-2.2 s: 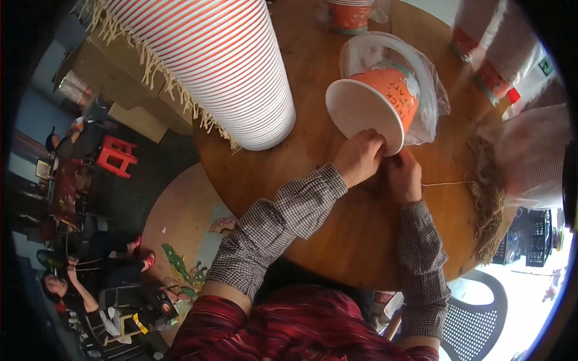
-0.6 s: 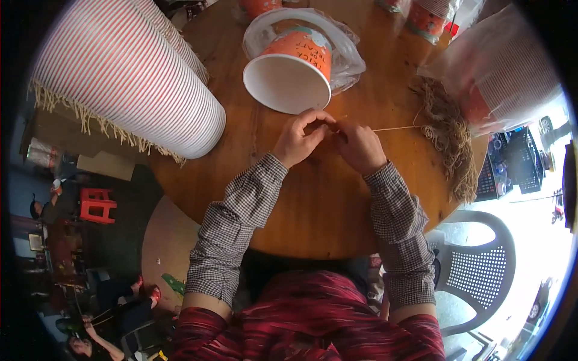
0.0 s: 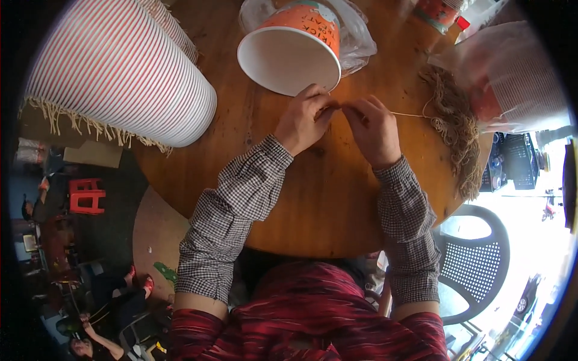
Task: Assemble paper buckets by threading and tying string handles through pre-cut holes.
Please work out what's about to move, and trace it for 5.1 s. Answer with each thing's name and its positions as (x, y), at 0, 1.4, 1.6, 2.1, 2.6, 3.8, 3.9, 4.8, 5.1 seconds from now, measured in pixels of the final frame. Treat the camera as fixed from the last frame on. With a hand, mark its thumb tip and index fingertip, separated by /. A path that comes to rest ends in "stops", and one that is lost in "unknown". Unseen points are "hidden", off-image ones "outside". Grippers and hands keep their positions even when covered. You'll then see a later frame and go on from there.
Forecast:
tan twine string: (399, 114) (355, 109) (355, 119) (391, 116) (349, 116) (339, 108) (342, 109) (341, 128) (346, 128)
left hand: (336, 109)/(336, 101) (335, 107)/(333, 102) (336, 107)/(333, 103) (339, 107)/(336, 107) (341, 113)/(340, 109) (333, 102)/(338, 106) (336, 103)/(339, 107) (335, 100)/(341, 103) (341, 109)/(337, 114)
right hand: (348, 111)/(348, 105) (375, 96)/(377, 95) (374, 101)/(375, 96) (354, 120)/(355, 116) (354, 115)/(355, 110) (348, 117)/(346, 110) (350, 116)/(350, 111) (351, 117)/(352, 110) (362, 106)/(364, 102)

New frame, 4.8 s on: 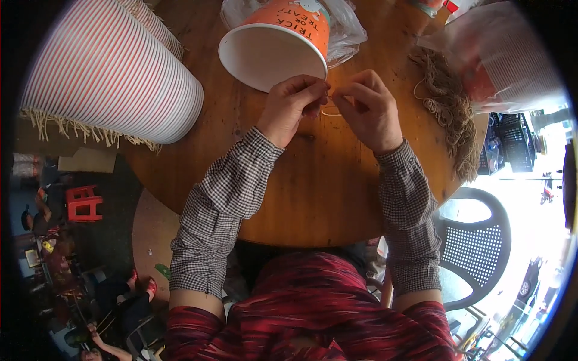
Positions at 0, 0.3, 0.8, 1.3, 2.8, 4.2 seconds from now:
left hand: (322, 83)/(328, 86) (329, 92)/(326, 98) (319, 81)/(328, 88) (332, 98)/(336, 100) (321, 93)/(316, 89) (331, 102)/(333, 99)
right hand: (340, 100)/(340, 93) (351, 88)/(353, 84) (344, 95)/(344, 86) (340, 97)/(339, 89) (330, 97)/(333, 97) (338, 93)/(345, 84)

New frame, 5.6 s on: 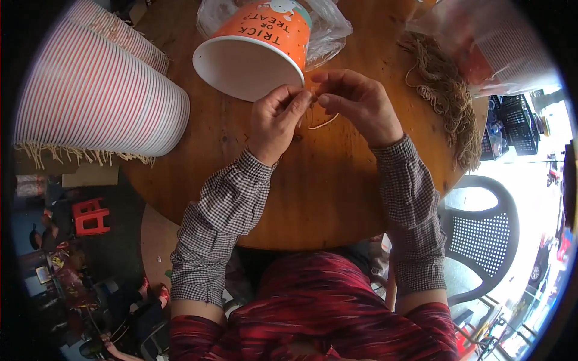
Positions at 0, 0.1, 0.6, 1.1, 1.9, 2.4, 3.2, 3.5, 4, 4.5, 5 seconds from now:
orange trick-or-treat paper bucket: (256, 51) (254, 51) (253, 52) (248, 53) (248, 54) (243, 51) (244, 58) (253, 64) (343, 69) (305, 249) (278, 268)
tan twine string: (322, 124) (323, 124) (323, 123) (319, 118) (312, 93) (312, 91) (307, 114) (316, 163) (317, 191) (290, 318) (270, 347)
left hand: (309, 91)/(311, 99) (312, 95)/(313, 103) (310, 94)/(311, 102) (304, 97)/(306, 97) (302, 93)/(302, 89) (299, 89)/(296, 85) (310, 118)/(319, 119) (312, 102)/(319, 101) (306, 101)/(311, 102) (258, 254)/(259, 254) (238, 261)/(228, 255)
right hand: (323, 99)/(316, 76) (322, 101)/(315, 80) (321, 99)/(318, 92) (321, 91)/(319, 92) (325, 89)/(324, 92) (329, 88)/(328, 91) (325, 147)/(327, 136) (320, 209)/(319, 202) (320, 250)/(318, 245) (338, 351)/(321, 357) outside

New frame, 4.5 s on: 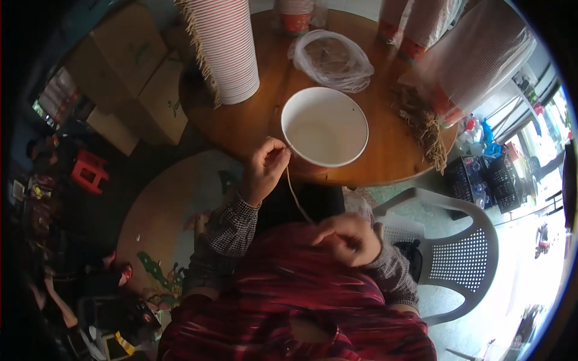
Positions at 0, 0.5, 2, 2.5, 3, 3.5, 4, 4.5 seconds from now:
orange trick-or-treat paper bucket: (324, 131) (308, 134) (298, 129) (298, 129) (298, 129) (298, 129) (307, 120) (300, 126)
tan twine string: (296, 199) (288, 173) (253, 177) (274, 206) (269, 202) (267, 204) (240, 96) (340, 100)
left hand: (287, 148)/(286, 153) (278, 139)/(272, 135) (272, 209)/(265, 207) (248, 203)/(251, 200) (261, 196)/(257, 198) (247, 192)/(240, 193) (229, 180)/(221, 171) (292, 147)/(299, 145)
right hand: (334, 240)/(318, 238) (379, 267)/(375, 268) (286, 202)/(286, 196) (297, 201)/(296, 199) (280, 201)/(281, 196) (266, 193)/(265, 187) (257, 38)/(255, 37) (346, 99)/(343, 101)

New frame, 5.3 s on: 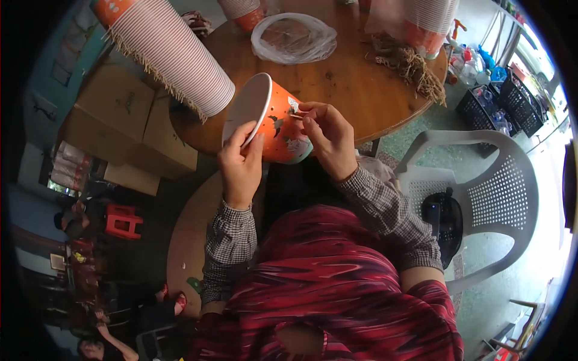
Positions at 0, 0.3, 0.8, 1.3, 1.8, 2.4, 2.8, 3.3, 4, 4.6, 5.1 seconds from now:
orange trick-or-treat paper bucket: (269, 119) (262, 128) (262, 128) (263, 123) (264, 119) (260, 122) (264, 120) (267, 122) (267, 122) (267, 122) (254, 114)
tan twine string: (294, 115) (282, 126) (281, 127) (290, 122) (296, 114) (292, 111) (278, 96) (279, 101) (285, 93) (280, 92) (275, 81)
left hand: (260, 133)/(257, 123) (256, 149)/(251, 139) (264, 151)/(258, 140) (277, 141)/(274, 130) (286, 104)/(290, 95) (293, 110)/(292, 108) (278, 106)/(280, 102) (255, 81)/(256, 76) (273, 80)/(275, 73) (274, 82)/(272, 84) (268, 81)/(275, 80)
right hand: (309, 118)/(310, 118) (291, 137)/(295, 131) (295, 135)/(299, 129) (300, 128)/(302, 122) (301, 115)/(304, 112) (312, 115)/(312, 115) (256, 77)/(260, 80) (268, 88)/(266, 88) (272, 64)/(275, 66) (272, 72)/(277, 70) (288, 76)/(286, 71)

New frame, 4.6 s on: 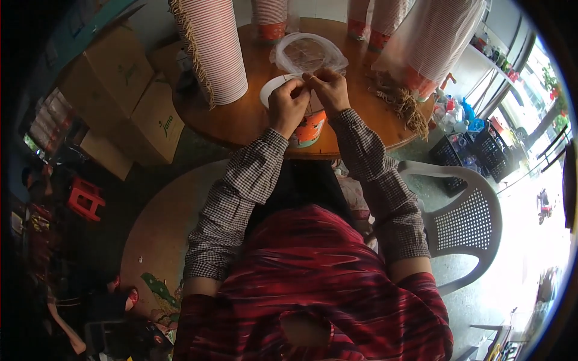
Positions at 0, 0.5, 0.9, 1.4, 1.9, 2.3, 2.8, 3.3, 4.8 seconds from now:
orange trick-or-treat paper bucket: (298, 113) (287, 105) (290, 106) (308, 115) (314, 112) (322, 114) stops
tan twine string: (310, 96) (312, 85) (321, 88) (304, 88) (307, 91) (307, 89) (307, 94) stops
left hand: (311, 85)/(307, 86) (306, 83)/(311, 84) (312, 88)/(315, 89) (296, 92)/(296, 93) (309, 92)/(314, 93) (306, 86)/(310, 89) (305, 87)/(304, 87) (306, 91)/(306, 86) (304, 90)/(307, 94)
right hand: (308, 77)/(311, 78) (326, 84)/(321, 80) (327, 81)/(325, 81) (323, 82)/(323, 80) (313, 87)/(311, 82) (318, 88)/(311, 86) (315, 93)/(316, 90) (316, 94)/(317, 92) (313, 91)/(307, 85)

